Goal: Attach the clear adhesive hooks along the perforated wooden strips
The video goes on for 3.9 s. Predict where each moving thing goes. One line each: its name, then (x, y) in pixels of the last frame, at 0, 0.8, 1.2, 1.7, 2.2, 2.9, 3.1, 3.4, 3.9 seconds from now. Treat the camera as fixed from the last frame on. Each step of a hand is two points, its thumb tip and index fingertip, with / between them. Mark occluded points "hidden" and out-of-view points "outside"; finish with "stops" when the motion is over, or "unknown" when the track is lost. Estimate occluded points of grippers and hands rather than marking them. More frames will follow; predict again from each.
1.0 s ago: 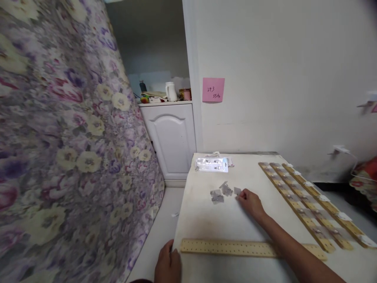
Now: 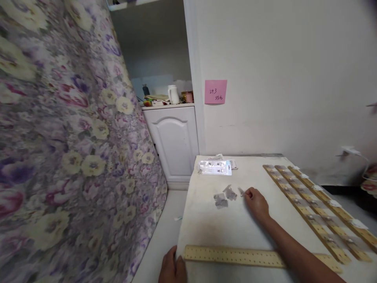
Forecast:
clear adhesive hook: (242, 192) (220, 242) (197, 249) (189, 253) stops
left hand: (179, 256)/(178, 247) (189, 260)/(192, 257) (184, 265)/(186, 262) (187, 268)/(188, 260) (189, 267)/(189, 259) (189, 265)/(188, 257) stops
right hand: (247, 194)/(248, 197) (226, 232)/(228, 232) (201, 241)/(201, 238) (195, 243)/(195, 242) (196, 245)/(194, 241) (195, 253)/(194, 241) stops

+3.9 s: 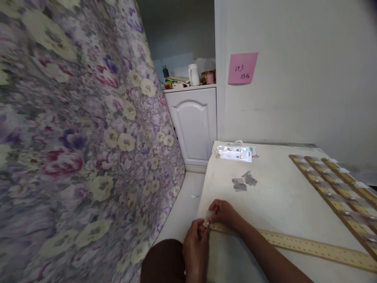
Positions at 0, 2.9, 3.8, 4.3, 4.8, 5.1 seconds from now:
perforated wooden strip: (281, 241) (282, 232) stops
clear adhesive hook: (207, 219) (214, 200) stops
clear adhesive hook: (240, 187) (248, 195) (236, 219) (236, 222) (238, 218) (231, 210)
right hand: (211, 223)/(211, 212) (257, 200)/(256, 202) (248, 220)/(244, 216) (239, 222)/(238, 220) (242, 213)/(238, 212) (235, 205)/(231, 206)

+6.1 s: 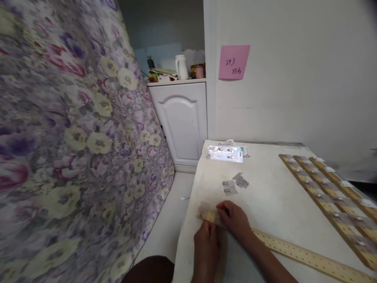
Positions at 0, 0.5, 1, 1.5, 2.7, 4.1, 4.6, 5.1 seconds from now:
perforated wooden strip: (274, 244) (275, 243) (275, 243) (275, 245) (276, 245) (257, 238) (252, 237) (252, 237)
clear adhesive hook: (219, 217) (219, 217) (218, 217) (218, 216) (216, 213) (214, 203) stops
left hand: (214, 224)/(217, 235) (215, 224)/(218, 233) (213, 224)/(218, 232) (214, 223)/(218, 231) (213, 228)/(216, 233) (215, 233)/(218, 241) (216, 234)/(218, 241) (218, 233)/(222, 238)
right hand: (222, 210)/(218, 209) (223, 209)/(219, 209) (222, 211)/(219, 209) (222, 217)/(218, 208) (220, 218)/(218, 204) (248, 239)/(247, 231) (229, 191)/(226, 189) (234, 190)/(234, 194)

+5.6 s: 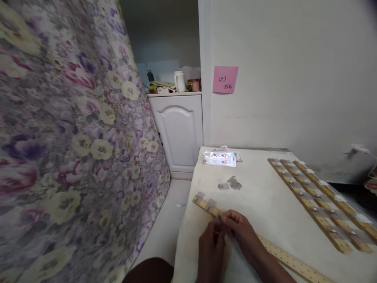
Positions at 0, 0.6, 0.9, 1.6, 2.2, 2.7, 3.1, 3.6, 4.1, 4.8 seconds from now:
clear adhesive hook: (220, 221) (222, 220) (222, 224) (224, 226) (228, 221) (224, 214) stops
left hand: (224, 231)/(226, 230) (222, 230)/(223, 237) (223, 227)/(224, 236) (216, 221)/(220, 234) (226, 225)/(223, 231) (223, 220)/(224, 226) stops
right hand: (223, 216)/(225, 224) (226, 222)/(226, 217) (224, 226)/(226, 229) (230, 226)/(231, 231) (234, 219)/(229, 214) (230, 211)/(224, 206) (230, 209)/(223, 205) (231, 210)/(224, 205) (228, 213)/(224, 205) (228, 214)/(224, 205)

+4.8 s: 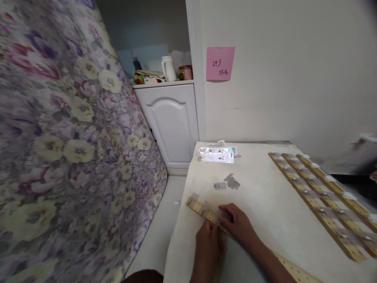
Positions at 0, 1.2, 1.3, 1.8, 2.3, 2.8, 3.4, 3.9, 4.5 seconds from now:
perforated wooden strip: (243, 241) (245, 241) (246, 238) (242, 231) stops
clear adhesive hook: (219, 217) (217, 208) stops
clear adhesive hook: (220, 186) (220, 186) (220, 186) (220, 186) (220, 186) (216, 182) (225, 217) (223, 239) (231, 234)
right hand: (223, 219)/(219, 208) (240, 227)/(238, 218) (249, 245)/(246, 232) (246, 241)/(245, 235) (235, 211)/(234, 210) (216, 184)/(216, 189) (226, 214)/(224, 218) (227, 240)/(228, 255) (239, 232)/(235, 227)

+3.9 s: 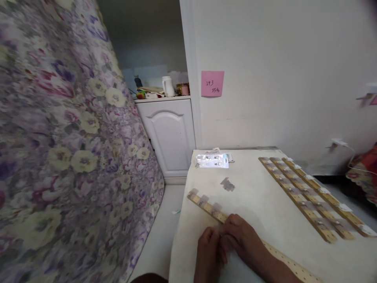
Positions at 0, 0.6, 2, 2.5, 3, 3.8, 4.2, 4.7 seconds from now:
clear adhesive hook: (223, 233) (229, 229) (230, 217) stops
right hand: (226, 233)/(227, 246) (235, 226)/(233, 223) (235, 214)/(229, 209) (234, 216)/(229, 210) (234, 217)/(230, 210) (233, 218)/(229, 210) (232, 219)/(229, 211) (233, 214)/(231, 207)

